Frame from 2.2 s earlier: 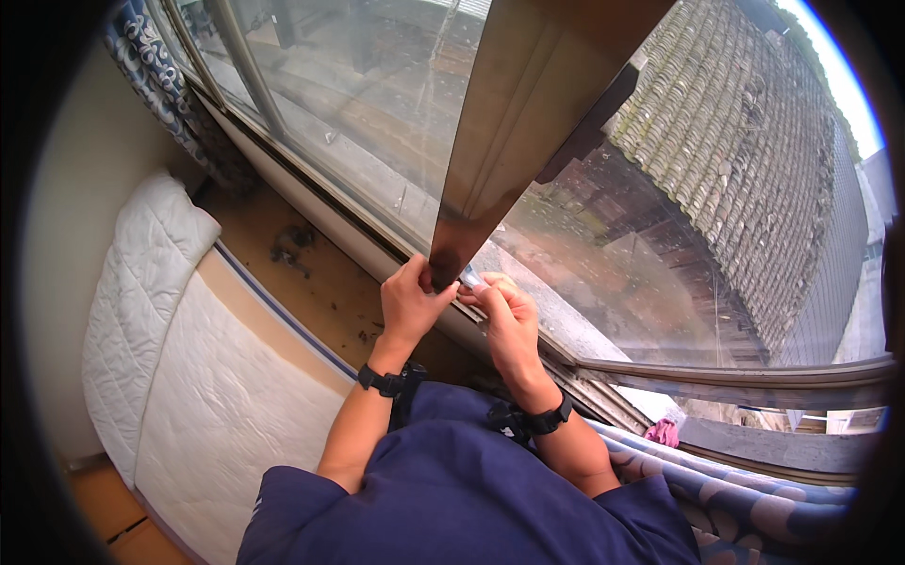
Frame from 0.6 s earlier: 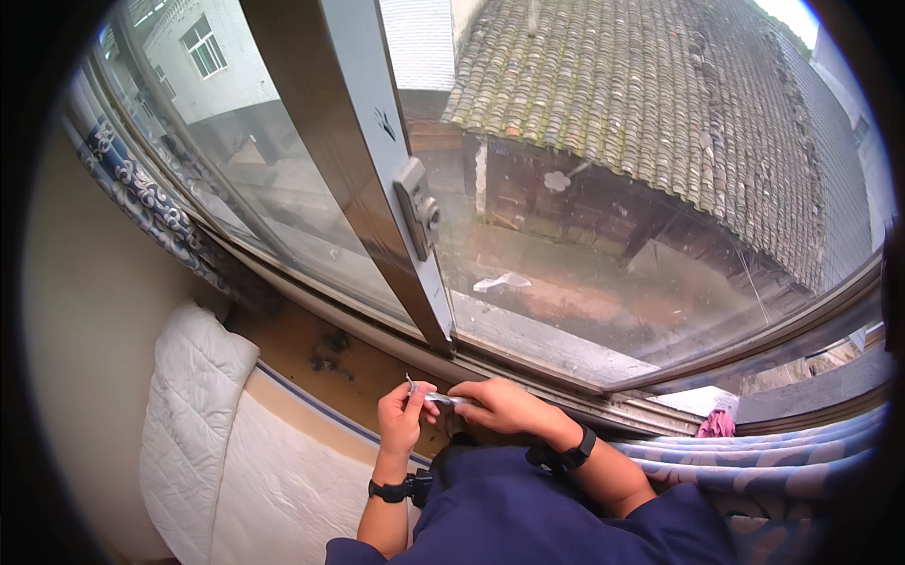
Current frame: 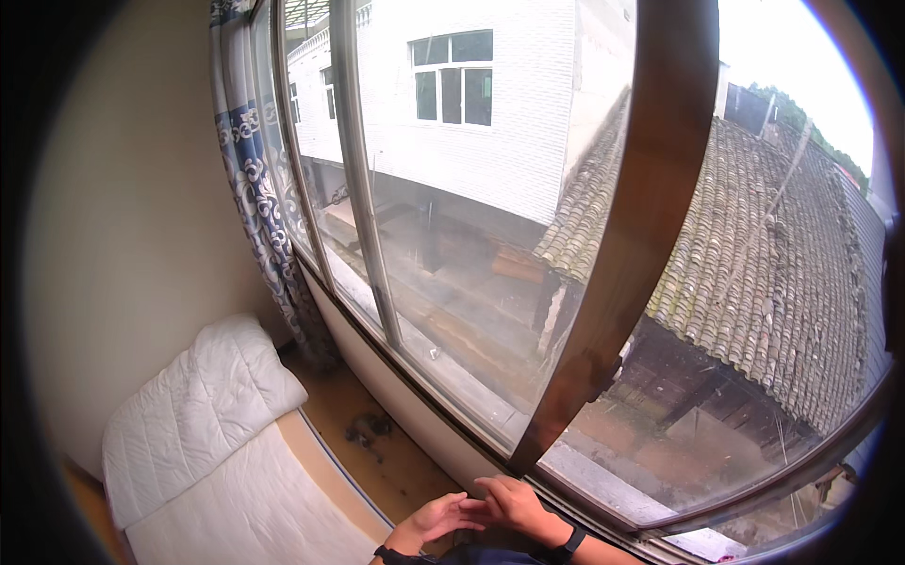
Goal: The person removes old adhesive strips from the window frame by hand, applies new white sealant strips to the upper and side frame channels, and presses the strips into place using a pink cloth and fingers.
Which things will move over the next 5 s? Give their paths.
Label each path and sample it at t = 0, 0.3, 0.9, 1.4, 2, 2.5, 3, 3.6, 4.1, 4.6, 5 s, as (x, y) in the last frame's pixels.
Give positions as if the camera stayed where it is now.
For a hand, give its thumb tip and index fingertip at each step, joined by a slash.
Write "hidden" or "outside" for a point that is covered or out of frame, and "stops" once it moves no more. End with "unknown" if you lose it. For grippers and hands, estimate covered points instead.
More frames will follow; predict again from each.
pink cloth: (725, 563) (725, 563) (725, 563) (725, 563) (725, 563) outside (604, 548) (530, 480) (533, 476) (540, 476) (553, 516)
metal-framed sliding window pane: (749, 311) (749, 311) (749, 311) (749, 311) (749, 311) (749, 311) (749, 311) (726, 341) (680, 391) (694, 417) (702, 431)
left hand: (457, 489)/(488, 504) (411, 458)/(457, 451) (408, 466)/(442, 459) (391, 471)/(376, 461) (524, 459)/(505, 466) (539, 459)/(516, 468) (618, 550)/(631, 540) (541, 456)/(524, 463) (530, 455)/(521, 453) (535, 448)/(525, 445) (553, 492)/(539, 494)
right hand: (482, 495)/(481, 483) (441, 505)/(419, 482) (382, 498)/(392, 464) (487, 527)/(486, 525) (705, 554)/(711, 553) outside outside/(683, 537) (707, 516)/(731, 504) (755, 546)/(766, 551) (734, 562)/(759, 553) outside

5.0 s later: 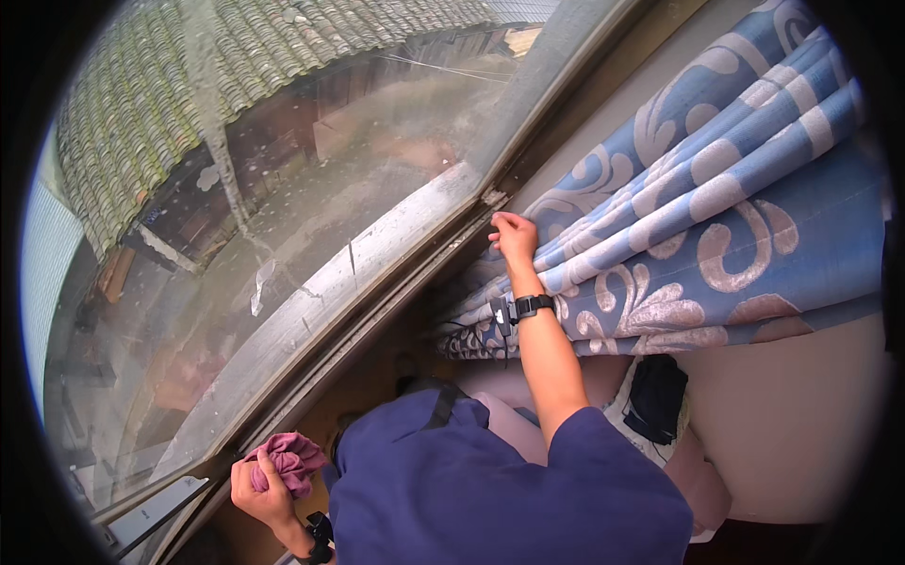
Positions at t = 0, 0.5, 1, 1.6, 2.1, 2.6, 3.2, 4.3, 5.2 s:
pink cloth: (290, 462) (266, 436) (267, 438) (265, 441) (264, 438) (269, 442) (266, 438) (262, 438) (259, 443)
left hand: (259, 453)/(264, 466) (238, 431)/(241, 437) (240, 433)/(242, 439) (235, 434)/(236, 439) (236, 434)/(237, 438) (239, 436)/(239, 438) (239, 433)/(241, 436) (242, 433)/(242, 434) (229, 437)/(233, 440)
right hand: (496, 214)/(493, 216) (478, 202)/(473, 209) (478, 203)/(474, 208) (475, 206)/(472, 208) (478, 204)/(476, 207) (474, 206)/(471, 217) (478, 206)/(475, 209) (474, 202)/(476, 215) (464, 215)/(465, 223)

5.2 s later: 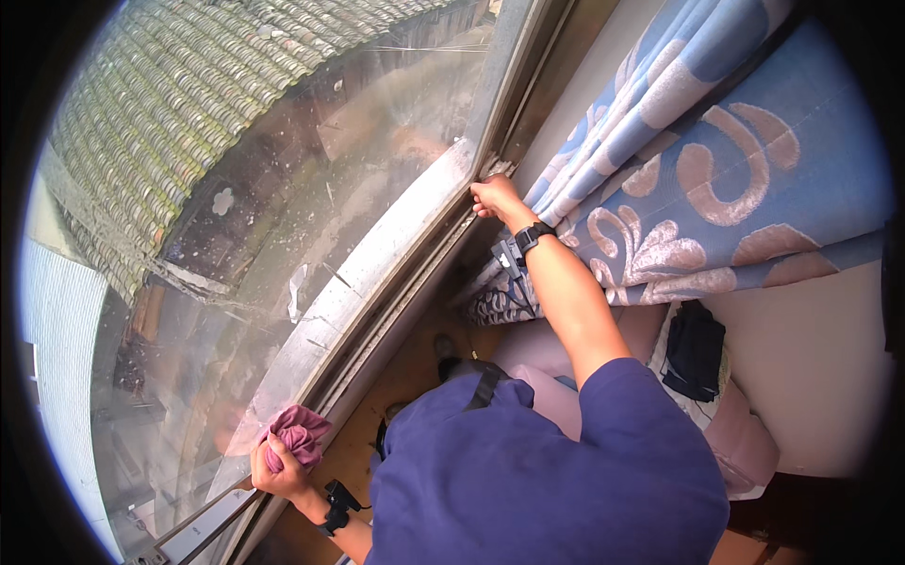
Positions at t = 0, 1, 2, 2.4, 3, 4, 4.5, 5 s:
pink cloth: (297, 436) (296, 434) (294, 430) (295, 434) (293, 430) (388, 369) (485, 271) (494, 175)
metal-framed sliding window pane: (231, 216) (231, 216) (231, 216) (231, 216) (231, 216) (231, 216) (238, 214) (248, 249)
left hand: (269, 435)/(273, 437) (265, 432)/(269, 435) (265, 431)/(270, 436) (264, 436)/(269, 439) (264, 431)/(270, 434) (391, 361)/(370, 358) (471, 226)/(483, 236) (497, 183)/(468, 169)
right hand: (472, 188)/(475, 196) (472, 187)/(472, 195) (474, 185)/(471, 193) (472, 190)/(471, 201) (473, 198)/(480, 189) (465, 209)/(462, 206) (440, 227)/(439, 212) (445, 279)/(424, 258)

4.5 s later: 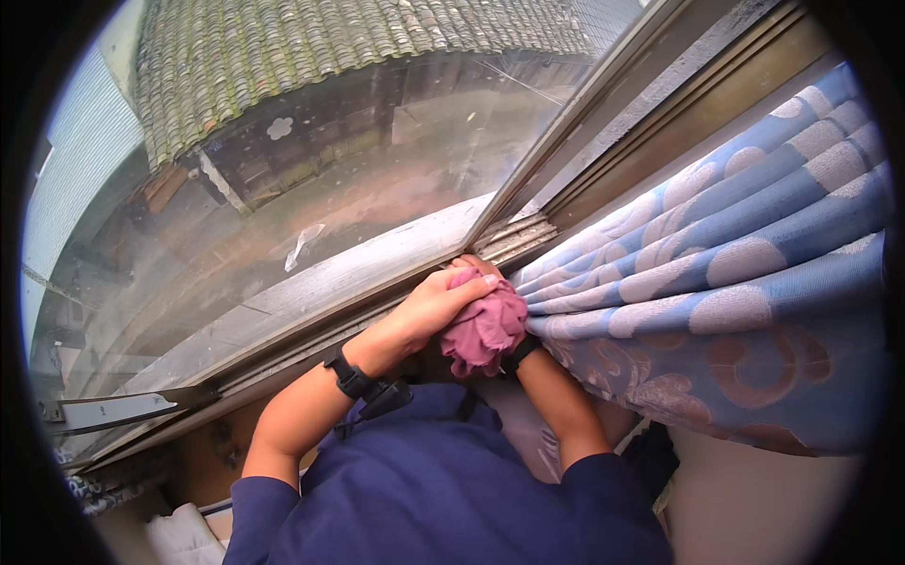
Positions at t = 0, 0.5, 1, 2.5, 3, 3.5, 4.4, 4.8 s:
pink cloth: (484, 325) (533, 236) (518, 238) stops
metal-framed sliding window pane: (283, 155) (275, 208) stops
left hand: (490, 279)/(497, 292) (532, 245)/(512, 219) (421, 311)/(428, 278) (431, 295)/(435, 287) stops
right hand: (461, 261)/(466, 247) (442, 312)/(432, 284) (440, 295)/(439, 287) (463, 299)/(446, 277) (458, 299)/(443, 276) (461, 305)/(444, 288) stops

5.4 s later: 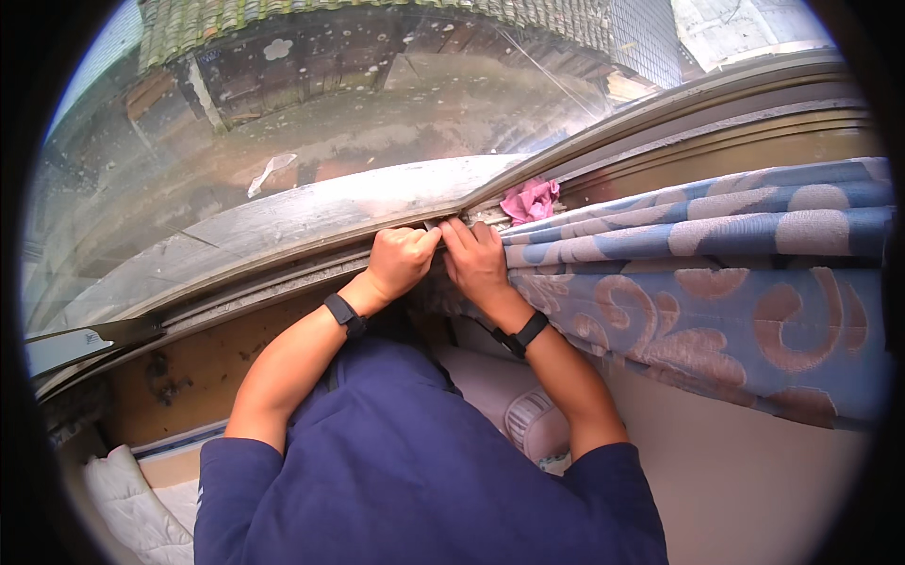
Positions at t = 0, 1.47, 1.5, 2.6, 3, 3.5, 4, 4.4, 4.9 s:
right hand: (449, 251)/(445, 223) (451, 246)/(450, 222) (452, 244)/(451, 221) (437, 243)/(440, 224) (445, 243)/(442, 228) (444, 252)/(440, 229) (429, 249)/(437, 229) stops

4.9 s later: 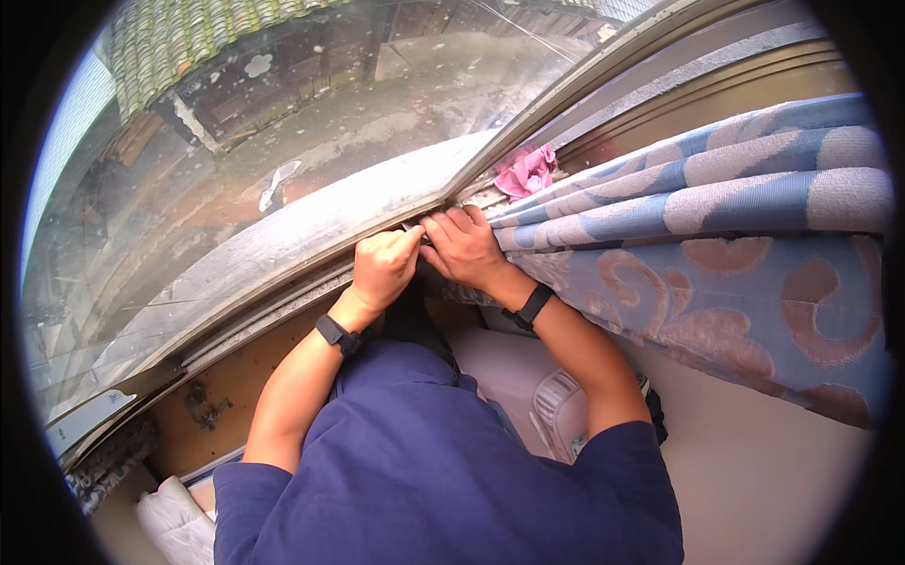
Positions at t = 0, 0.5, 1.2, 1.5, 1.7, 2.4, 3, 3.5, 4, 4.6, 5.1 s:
pink cloth: (526, 172) (526, 172) (526, 172) (526, 172) (526, 172) (526, 172) (526, 172) (526, 172) (527, 162) (326, 353) (311, 386)
whitish adhesive strip: (421, 234) (421, 236) (427, 236) (429, 236) (418, 231) (394, 250) (382, 257) (377, 272) (371, 264) (340, 278) (372, 266)
left hand: (420, 240)/(423, 229) (418, 243)/(422, 234) (418, 240)/(420, 233) (418, 239)/(420, 233) (411, 239)/(414, 231) (324, 305)/(332, 301) (393, 259)/(406, 274) (376, 275)/(384, 294) (382, 268)/(385, 286) (315, 316)/(331, 292) (298, 349)/(309, 365)
right hand: (425, 250)/(427, 223) (431, 247)/(433, 232) (442, 242)/(444, 230) (435, 242)/(437, 221) (417, 244)/(421, 230) (402, 264)/(404, 260) (414, 282)/(409, 274) (440, 249)/(438, 235) (529, 158)/(542, 132) (360, 317)/(346, 290) (371, 240)/(379, 253)

